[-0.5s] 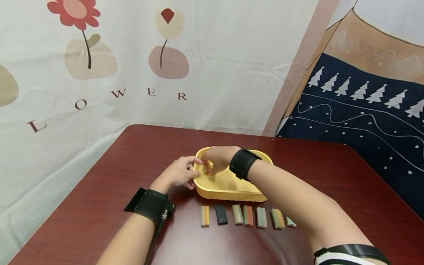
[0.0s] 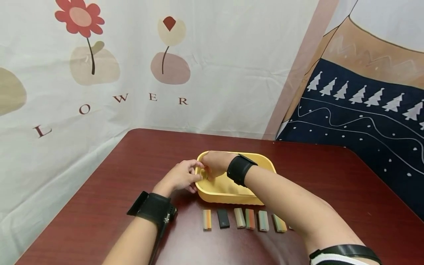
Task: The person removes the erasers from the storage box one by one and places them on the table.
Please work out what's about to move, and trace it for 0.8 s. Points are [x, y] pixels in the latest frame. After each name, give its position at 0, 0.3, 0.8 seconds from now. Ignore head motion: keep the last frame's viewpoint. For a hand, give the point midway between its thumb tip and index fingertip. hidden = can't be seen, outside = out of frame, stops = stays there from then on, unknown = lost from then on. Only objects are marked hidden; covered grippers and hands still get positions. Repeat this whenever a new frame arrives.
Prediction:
pale green and yellow eraser: [206, 174] [207, 174] [217, 169]
right hand: [208, 177] [209, 177] [220, 173]

